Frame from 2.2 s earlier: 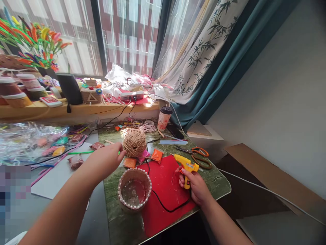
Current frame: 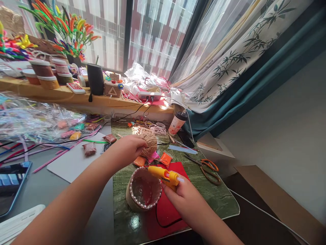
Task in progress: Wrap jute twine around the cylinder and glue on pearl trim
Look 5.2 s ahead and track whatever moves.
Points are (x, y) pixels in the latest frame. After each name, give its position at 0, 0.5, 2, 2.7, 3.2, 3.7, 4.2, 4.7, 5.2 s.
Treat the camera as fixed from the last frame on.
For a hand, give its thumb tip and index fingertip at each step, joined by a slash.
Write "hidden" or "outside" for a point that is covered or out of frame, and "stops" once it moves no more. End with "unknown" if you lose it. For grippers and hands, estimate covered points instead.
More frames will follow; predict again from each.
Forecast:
yellow hot glue gun: (166, 176) (165, 178) (169, 181) (174, 186) (170, 188) stops
left hand: (142, 147)/(147, 150) (142, 148)/(146, 150) (144, 148)/(145, 149) (139, 161)/(143, 164) (146, 160)/(147, 162) (145, 159)/(145, 160) (144, 166)/(145, 166) (145, 168)/(144, 168) (146, 167)/(142, 167)
right hand: (159, 183)/(151, 170) (159, 185)/(152, 178) (165, 186)/(164, 190) (169, 190)/(168, 194) (167, 194)/(168, 198) (167, 195)/(168, 199) (168, 196)/(170, 201) stops

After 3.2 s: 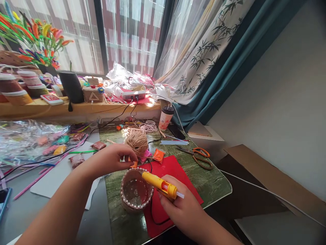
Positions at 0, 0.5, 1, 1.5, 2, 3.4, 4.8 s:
left hand: (134, 163)/(136, 164) (134, 161)/(134, 162) (135, 169)/(136, 168) (135, 170)/(135, 170) (137, 169)/(133, 170) (143, 170)/(132, 170) (135, 166)/(133, 168)
right hand: (159, 191)/(160, 195) (159, 193)/(160, 196) (160, 193)/(162, 198) (161, 194)/(162, 197) (161, 194)/(163, 198) (160, 197)/(161, 200) (160, 199)/(161, 201)

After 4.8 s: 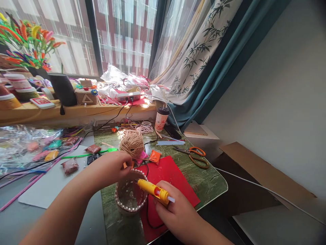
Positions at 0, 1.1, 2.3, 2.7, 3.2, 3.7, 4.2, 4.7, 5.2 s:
yellow hot glue gun: (155, 191) (155, 191) (166, 177) (155, 184) (145, 185) (142, 187) (142, 182) stops
left hand: (130, 169)/(129, 171) (117, 173)/(112, 180) (123, 177)/(114, 183) (127, 174)/(115, 181) (121, 175)/(117, 180) (122, 175)/(118, 179) (124, 173)/(119, 176) stops
right hand: (156, 202)/(157, 204) (156, 200)/(157, 203) (157, 185)/(155, 182) (150, 193)/(148, 191) (148, 195)/(146, 197) (147, 198)/(144, 198) (144, 190)/(145, 194) (142, 190)/(143, 194) (140, 191)/(142, 195)

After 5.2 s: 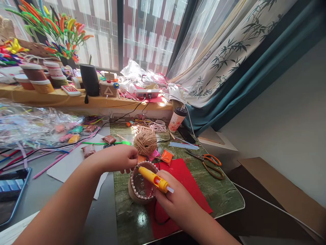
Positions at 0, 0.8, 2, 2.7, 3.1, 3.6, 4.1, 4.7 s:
yellow hot glue gun: (154, 179) (157, 179) (156, 180) (166, 184) (166, 183) (164, 183) stops
left hand: (139, 165)/(136, 168) (137, 164)/(134, 168) (130, 164)/(129, 166) (137, 164)/(135, 168) (137, 166)/(135, 169) (137, 165)/(135, 169) (137, 165)/(135, 169) (137, 162)/(135, 166)
right hand: (154, 187)/(155, 191) (156, 186)/(155, 189) (154, 187)/(153, 189) (164, 189)/(159, 190) (163, 189)/(160, 190) (163, 191)/(160, 189) stops

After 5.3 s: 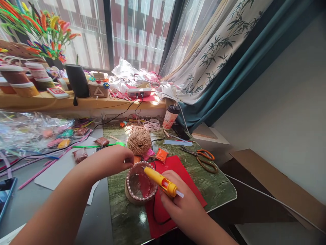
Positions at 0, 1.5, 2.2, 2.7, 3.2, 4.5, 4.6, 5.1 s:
yellow hot glue gun: (161, 181) (158, 182) (159, 182) (162, 181) (239, 153) (172, 176) (171, 177) (169, 181)
left hand: (131, 165)/(130, 169) (133, 165)/(129, 168) (133, 165)/(128, 170) (128, 168)/(120, 174) (131, 175)/(120, 180) (134, 168)/(124, 175) (134, 165)/(124, 171) (141, 164)/(128, 169)
right hand: (161, 188)/(158, 191) (161, 192)/(157, 194) (160, 192)/(158, 194) (159, 188)/(160, 191) (223, 150)/(226, 150) (164, 182)/(157, 178) (162, 185)/(156, 180) (160, 191)/(155, 184)

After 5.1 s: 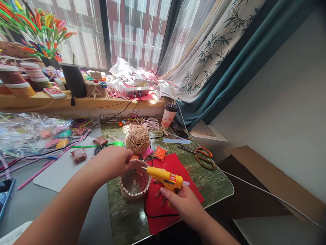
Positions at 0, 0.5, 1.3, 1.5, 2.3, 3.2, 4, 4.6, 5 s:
yellow hot glue gun: (167, 178) (165, 179) (162, 181) (162, 180) (167, 179) (165, 182) (157, 181) (155, 185) (156, 185)
twine-wrapped cylinder with pearl trim: (134, 180) (135, 181) (134, 181) (134, 181) (135, 183) (134, 184) (134, 192) stops
left hand: (139, 162)/(126, 167) (139, 162)/(128, 165) (138, 163)/(136, 164) (137, 163)/(140, 164) (138, 163)/(142, 166) (138, 159)/(139, 163) (132, 165)/(134, 169) stops

